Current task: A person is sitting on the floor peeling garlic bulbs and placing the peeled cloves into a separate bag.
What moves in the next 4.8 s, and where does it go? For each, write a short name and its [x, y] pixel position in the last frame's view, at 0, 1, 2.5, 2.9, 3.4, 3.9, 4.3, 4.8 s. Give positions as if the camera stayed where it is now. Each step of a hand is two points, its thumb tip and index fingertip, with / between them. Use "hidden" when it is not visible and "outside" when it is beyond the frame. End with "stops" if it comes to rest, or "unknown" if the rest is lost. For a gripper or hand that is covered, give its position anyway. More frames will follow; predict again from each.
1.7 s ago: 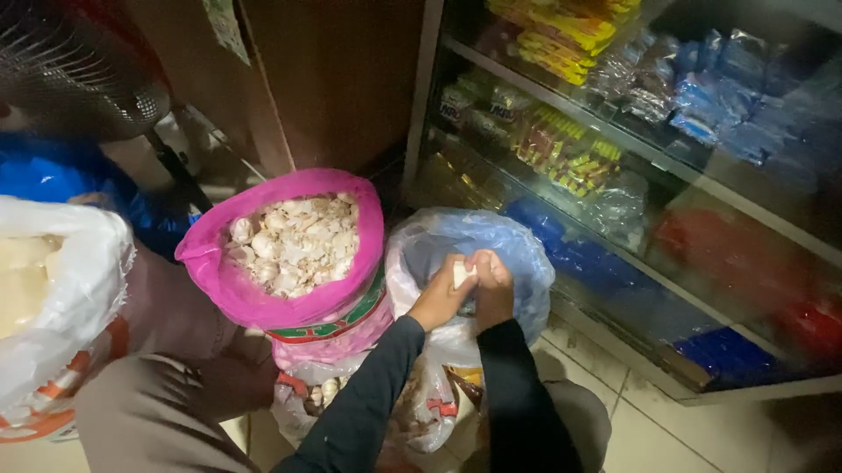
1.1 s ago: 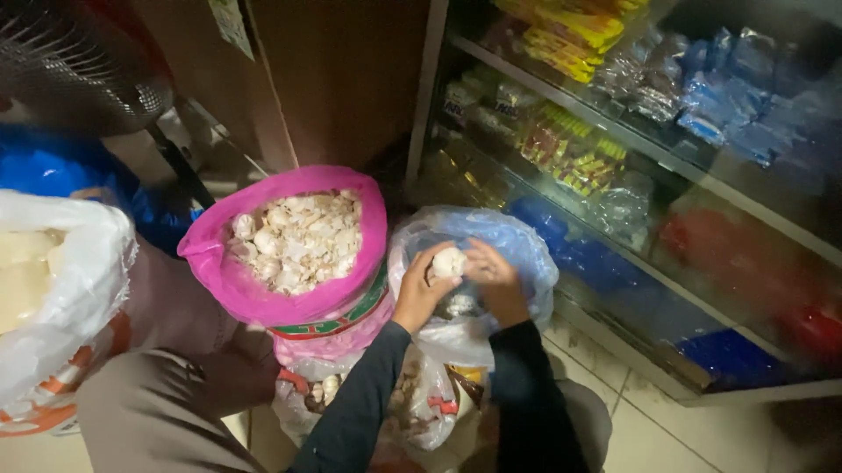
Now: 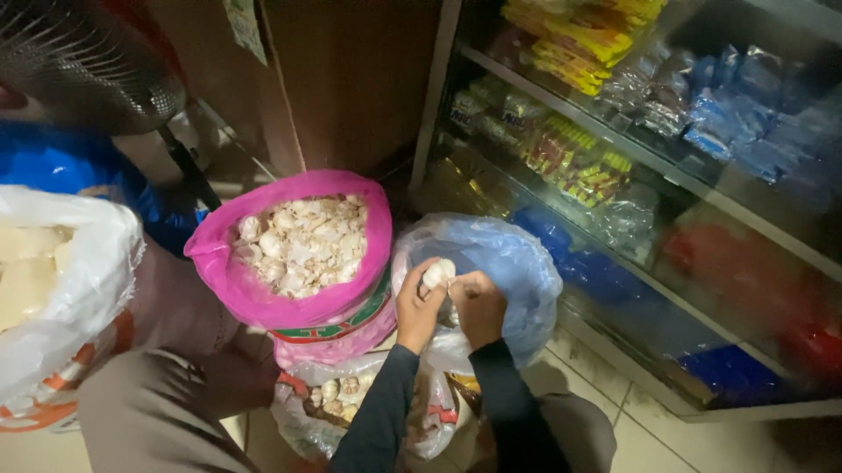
white garlic bulb: [438, 275] [439, 279] [464, 261] [466, 267] [467, 269] [465, 268] [458, 267] [465, 279]
left hand: [444, 280]/[436, 259] [448, 291]/[432, 264] [465, 268]/[454, 252] [472, 275]/[458, 260] [470, 277]/[455, 263] [473, 282]/[458, 254] [464, 278]/[451, 257] [456, 289]/[457, 270]
right hand: [455, 288]/[457, 291] [454, 286]/[453, 285] [477, 263]/[475, 257] [478, 260]/[477, 249] [486, 258]/[477, 256] [483, 261]/[475, 254] [462, 266]/[464, 252] [486, 264]/[480, 261]

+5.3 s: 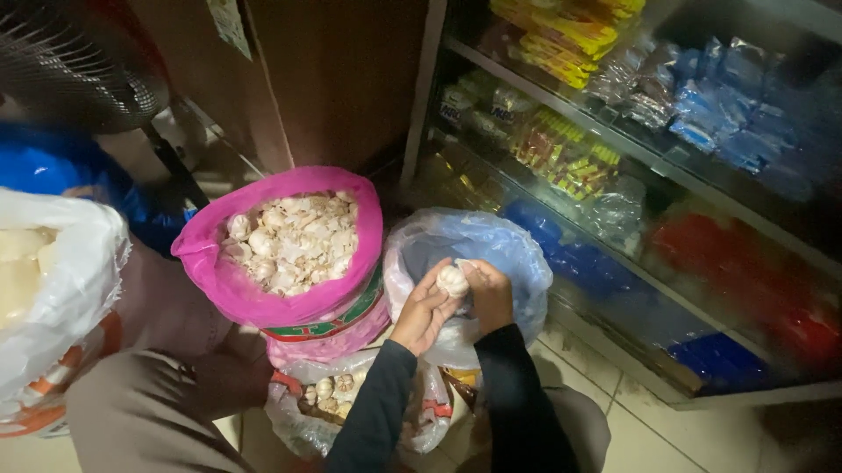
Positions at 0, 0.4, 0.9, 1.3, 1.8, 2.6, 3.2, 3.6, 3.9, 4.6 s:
right hand: [464, 269]/[460, 270] [467, 276]/[462, 266] [470, 267]/[467, 249] [456, 273]/[455, 269] [456, 272]/[457, 269] [451, 281]/[455, 268] [453, 276]/[453, 268] [445, 289]/[454, 263] [447, 291]/[458, 281] [470, 271]/[465, 272]

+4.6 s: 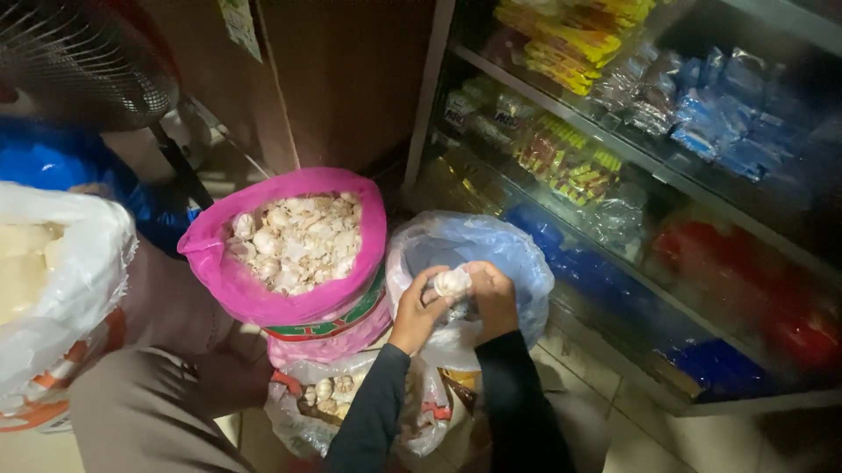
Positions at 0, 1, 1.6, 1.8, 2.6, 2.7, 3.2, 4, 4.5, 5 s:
white garlic bulb: [453, 282] [445, 290] [446, 286] [438, 281] [431, 280] [435, 284] [447, 278] [446, 273] [439, 280] [440, 278]
left hand: [454, 297]/[444, 263] [459, 301]/[450, 265] [440, 281]/[444, 265] [429, 276]/[438, 264] [432, 272]/[428, 256] [438, 279]/[434, 258] [454, 299]/[448, 264] [445, 290]/[432, 253] [442, 295]/[439, 263] [441, 293]/[443, 259]
right hand: [470, 271]/[465, 272] [459, 278]/[450, 276] [461, 273]/[456, 275] [459, 270]/[464, 256] [442, 286]/[436, 271] [448, 281]/[444, 275] [452, 290]/[443, 265] [450, 289]/[460, 253] [444, 291]/[448, 266] [455, 289]/[453, 270]

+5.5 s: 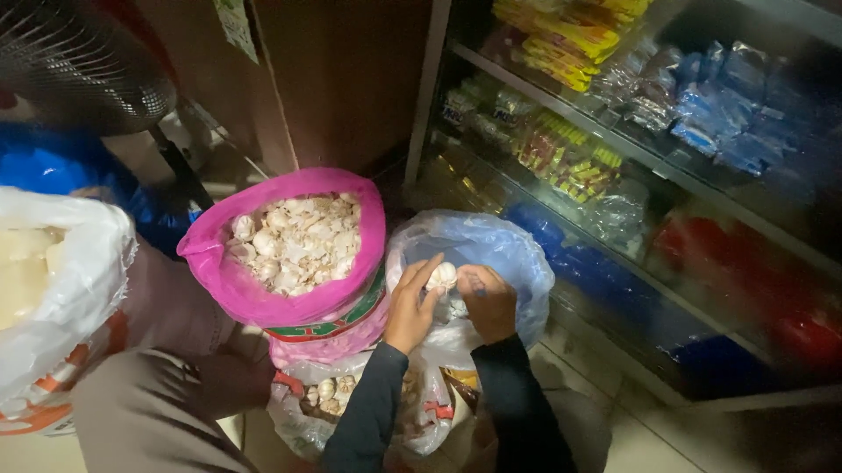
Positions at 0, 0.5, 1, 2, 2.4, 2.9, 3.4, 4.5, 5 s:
white garlic bulb: [442, 276] [443, 276] [437, 276] [436, 278] [440, 276] [442, 279] [386, 388] hidden hidden
white garlic bulb: hidden hidden hidden hidden hidden hidden [333, 262] [446, 276] [469, 280]
left hand: [442, 290]/[442, 255] [444, 290]/[445, 256] [442, 288]/[438, 260] [437, 290]/[435, 264] [442, 288]/[443, 266] [440, 291]/[437, 266] [337, 261]/[341, 247] [452, 267]/[454, 254] [460, 267]/[455, 260]
right hand: [461, 277]/[459, 273] [463, 276]/[461, 276] [453, 282]/[451, 280] [452, 279]/[453, 282] [457, 285]/[461, 294] [447, 288]/[447, 262] [386, 389]/[383, 374] [447, 289]/[455, 266] [463, 288]/[472, 271]

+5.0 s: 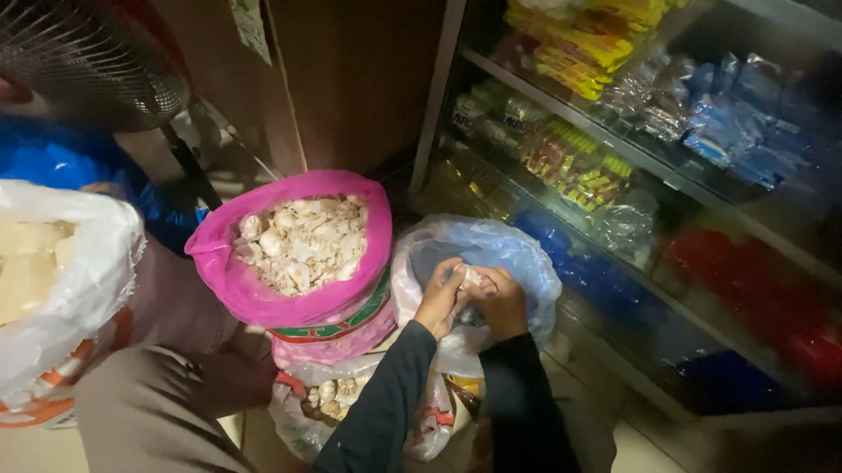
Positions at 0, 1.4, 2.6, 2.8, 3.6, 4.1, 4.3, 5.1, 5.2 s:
white garlic bulb: [471, 280] [457, 277] [455, 269] [454, 274] [456, 278] stops
left hand: [462, 267]/[458, 260] [456, 269]/[459, 262] [454, 263]/[459, 246] [454, 267]/[459, 254] [460, 269]/[460, 258] [461, 272]/[460, 259] [462, 275]/[460, 259] [464, 287]/[465, 260] [464, 289]/[467, 262]
right hand: [465, 288]/[474, 271] [462, 290]/[463, 265] [458, 278]/[465, 268] [476, 281]/[470, 282] [478, 272]/[474, 276] [465, 277]/[467, 272] [469, 275]/[471, 271] [477, 267]/[473, 270] [477, 271]/[473, 272]

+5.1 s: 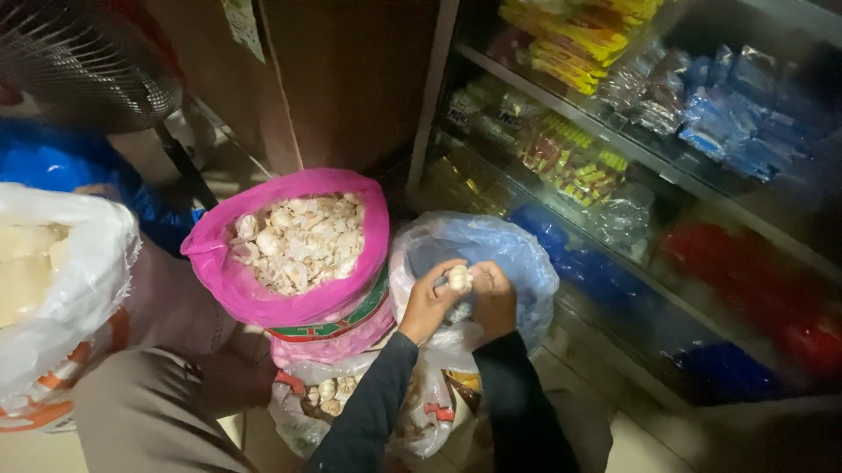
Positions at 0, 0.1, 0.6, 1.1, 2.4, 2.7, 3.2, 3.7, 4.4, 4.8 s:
left hand: [461, 287]/[462, 260] [461, 289]/[464, 262] [456, 286]/[458, 259] [452, 291]/[459, 260] [456, 294]/[454, 259] [456, 295]/[458, 271] [451, 298]/[457, 272] [445, 300]/[451, 274] [448, 298]/[449, 272] [451, 294]/[451, 262]

